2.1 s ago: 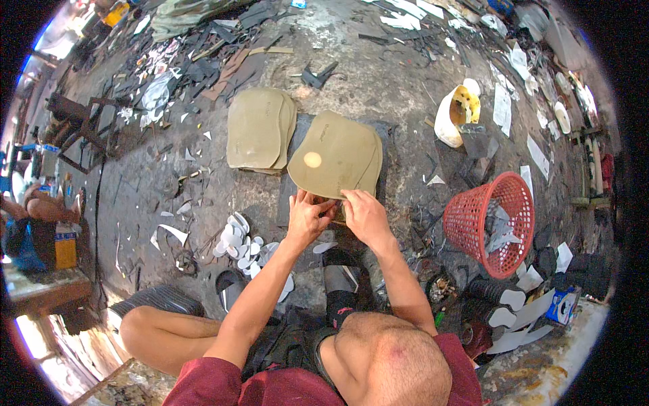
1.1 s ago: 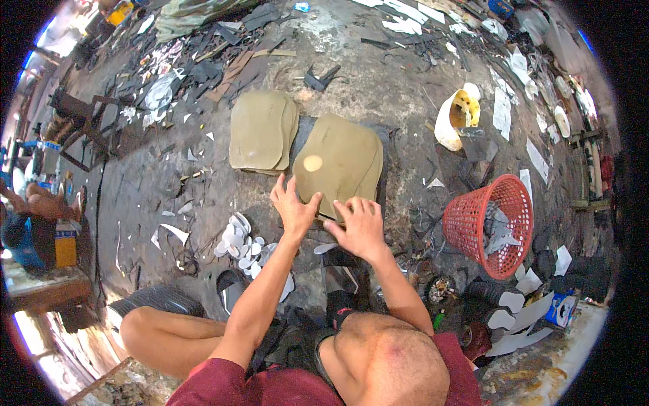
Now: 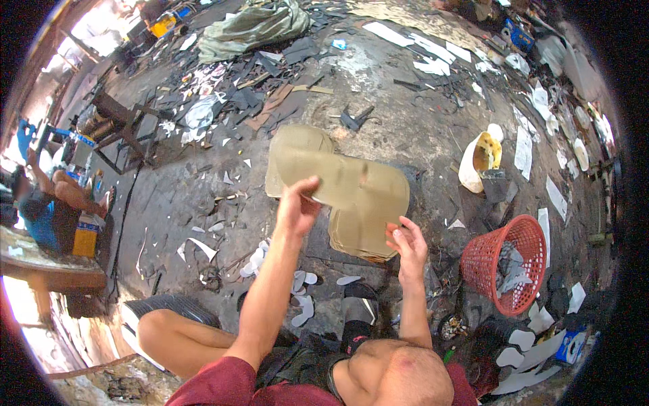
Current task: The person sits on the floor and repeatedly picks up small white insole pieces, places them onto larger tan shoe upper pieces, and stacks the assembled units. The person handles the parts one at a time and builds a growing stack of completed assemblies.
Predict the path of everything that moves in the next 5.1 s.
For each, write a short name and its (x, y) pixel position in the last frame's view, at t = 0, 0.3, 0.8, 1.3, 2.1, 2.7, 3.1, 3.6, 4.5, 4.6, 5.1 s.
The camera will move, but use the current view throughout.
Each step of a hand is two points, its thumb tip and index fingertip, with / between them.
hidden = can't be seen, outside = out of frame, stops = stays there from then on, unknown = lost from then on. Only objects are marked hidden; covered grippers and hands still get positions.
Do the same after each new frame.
tan shoe upper sheet: (320, 177) (292, 159) (295, 163) stops
tan shoe upper sheet: (373, 211) (373, 211) (373, 211) (366, 208) (375, 231) (371, 211) (366, 176) (366, 189) (360, 206) (365, 205) (374, 215)
small white insole piece: hidden hidden hidden (337, 275) (315, 251) (323, 247) (365, 229) (366, 227) hidden hidden hidden
left hand: (313, 181)/(313, 172) (285, 176)/(281, 171) (342, 274)/(339, 268) (335, 278)/(334, 270) (312, 255)/(312, 251) (324, 254)/(320, 250) (359, 243)/(361, 233) (354, 248)/(363, 231) (335, 233)/(329, 230) (342, 228)/(330, 212) (345, 240)/(344, 229)
right hand: (394, 232)/(398, 219) (380, 244)/(381, 236) (366, 252)/(368, 242) (386, 178)/(390, 169) (407, 264)/(403, 258) (390, 250)/(388, 236) (379, 227)/(380, 217) (384, 225)/(385, 220) (357, 250)/(361, 234) (359, 241)/(364, 223) (389, 244)/(390, 224)

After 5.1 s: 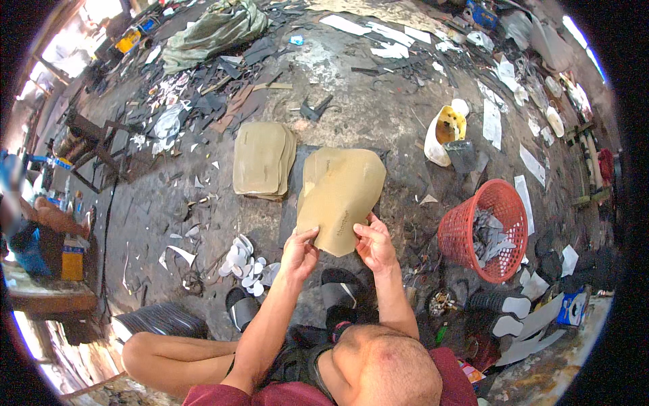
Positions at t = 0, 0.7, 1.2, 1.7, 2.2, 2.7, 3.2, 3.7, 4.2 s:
tan shoe upper sheet: (341, 199) (341, 207) (338, 203) (338, 203) (338, 203) (338, 203) (338, 203) (365, 170) (331, 188)
small white insole piece: hidden hidden hidden (293, 273) (291, 263) (277, 270) (301, 271) (337, 213) hidden
left hand: (314, 226)/(313, 216) (238, 236)/(216, 233) (253, 252)/(243, 246) (290, 269)/(287, 266) (282, 265)/(278, 260) (273, 274)/(266, 254) (296, 277)/(295, 269) (333, 232)/(334, 220) (326, 237)/(329, 226)
right hand: (357, 224)/(356, 204) (358, 206)/(369, 192) (295, 301)/(283, 292) (310, 287)/(302, 280) (300, 271)/(298, 266) (301, 263)/(297, 257) (305, 263)/(306, 254) (382, 207)/(382, 198) (336, 229)/(338, 222)

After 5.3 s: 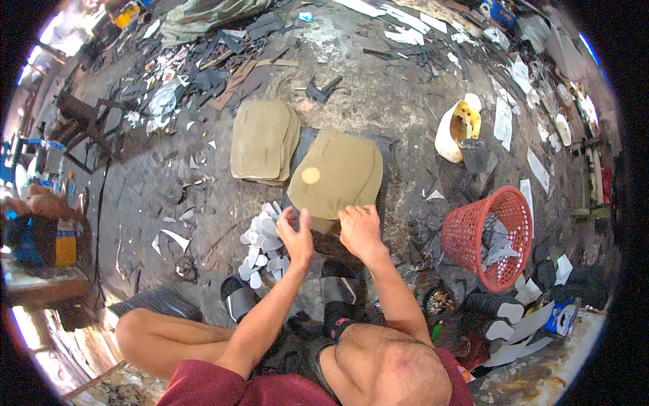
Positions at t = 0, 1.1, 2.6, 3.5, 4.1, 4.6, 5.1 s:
tan shoe upper sheet: (334, 176) (295, 161) (263, 143) stops
tan shoe upper sheet: hidden (351, 182) (399, 136) (342, 179) (331, 175) (329, 173) (332, 180)
left hand: (314, 212)/(304, 204) (280, 167)/(263, 145) (288, 239)/(275, 239) (324, 235)/(322, 232) (326, 228)/(333, 215) (336, 227)/(338, 216) (314, 206)/(298, 196)
right hand: (342, 228)/(344, 220) (344, 210)/(354, 178) (386, 168)/(388, 168) (356, 221)/(360, 213) (344, 218)/(345, 211) (345, 212)/(346, 205) (339, 226)/(339, 211)

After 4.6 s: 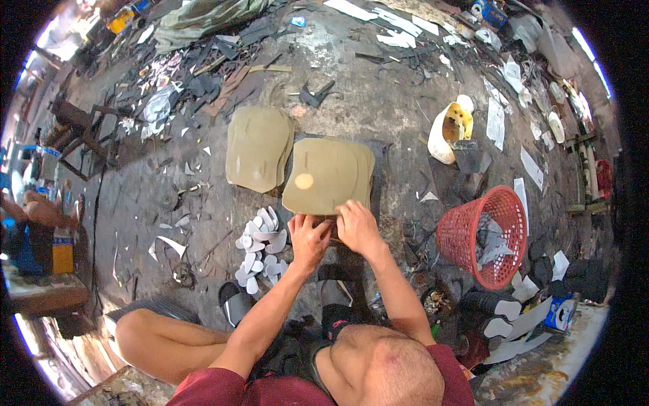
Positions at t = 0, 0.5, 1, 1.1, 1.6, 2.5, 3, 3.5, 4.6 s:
tan shoe upper sheet: (323, 178) (326, 184) (338, 190) (339, 188) (334, 196) (336, 188) (336, 188) (336, 188) (326, 173)
small white insole piece: hidden hidden hidden hidden hidden (282, 239) (313, 231) (310, 225) hidden
left hand: (331, 231)/(333, 219) (309, 210)/(293, 201) (318, 217)/(316, 207) (319, 217)/(317, 206) (255, 213)/(251, 199) (276, 242)/(270, 238) (309, 257)/(309, 242) (306, 236)/(306, 227) (323, 233)/(327, 218)
right hand: (340, 215)/(341, 209) (335, 230)/(334, 214) (355, 214)/(351, 197) (354, 212)/(355, 192) (359, 200)/(366, 184) (295, 253)/(297, 238) (312, 232)/(309, 227) (349, 229)/(351, 222) (344, 215)/(345, 208)

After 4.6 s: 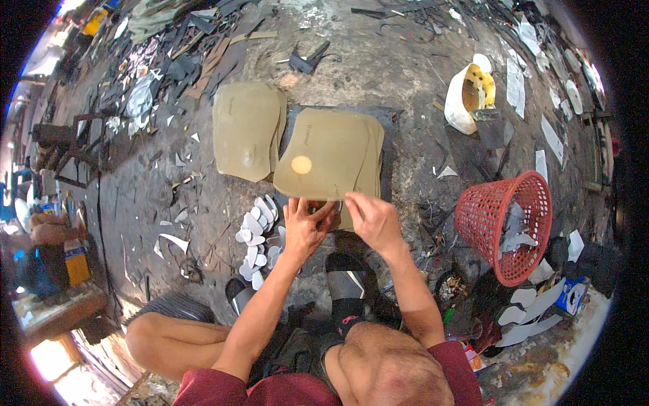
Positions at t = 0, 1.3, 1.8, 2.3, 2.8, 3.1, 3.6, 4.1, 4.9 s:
tan shoe upper sheet: (326, 155) (347, 188) (309, 199) (247, 129) stops
tan shoe upper sheet: hidden hidden hidden (337, 166) (337, 166) (344, 165) (428, 140) (337, 173) (337, 173)
small white insole piece: hidden hidden hidden hidden hidden hidden (286, 238) (290, 231) (311, 241)
left hand: (328, 219)/(332, 203) (324, 223)/(312, 199) (276, 207)/(276, 180) (226, 152)/(221, 155) (225, 164)/(248, 162) (273, 222)/(265, 215) (292, 247)/(283, 236) (304, 248)/(279, 222) (310, 250)/(304, 246)
right hand: (350, 202)/(351, 194) (359, 211)/(353, 190) (355, 223)/(356, 192) (350, 221)/(350, 208) (330, 228)/(330, 215) (372, 150)/(376, 151) (470, 167)/(473, 155) (295, 234)/(301, 219) (341, 236)/(343, 224)

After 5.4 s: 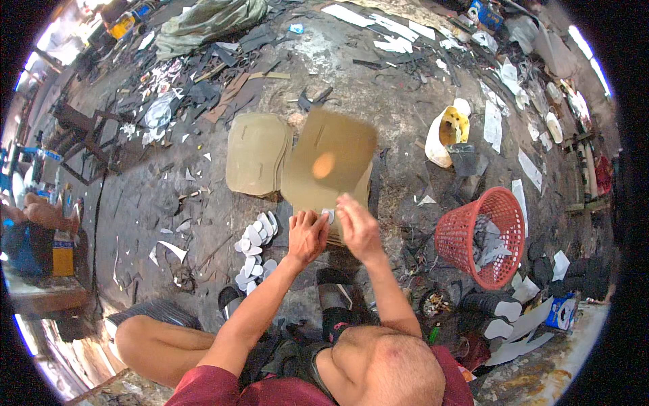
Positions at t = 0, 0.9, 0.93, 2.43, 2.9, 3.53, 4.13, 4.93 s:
tan shoe upper sheet: (329, 160) (326, 179) (325, 176) (362, 184) (340, 193) (340, 193) (340, 193) (322, 187)
left hand: (324, 227)/(324, 219) (331, 242)/(328, 234) (330, 241)/(326, 232) (268, 216)/(262, 201) (304, 260)/(299, 247) (307, 257)/(299, 247) (306, 250)/(305, 242) (322, 233)/(325, 224)
right hand: (340, 212)/(341, 202) (339, 215)/(339, 210) (339, 218)/(340, 213) (394, 211)/(398, 195) (314, 254)/(316, 243) (313, 254)/(311, 247) (393, 219)/(395, 212) (336, 228)/(336, 219)

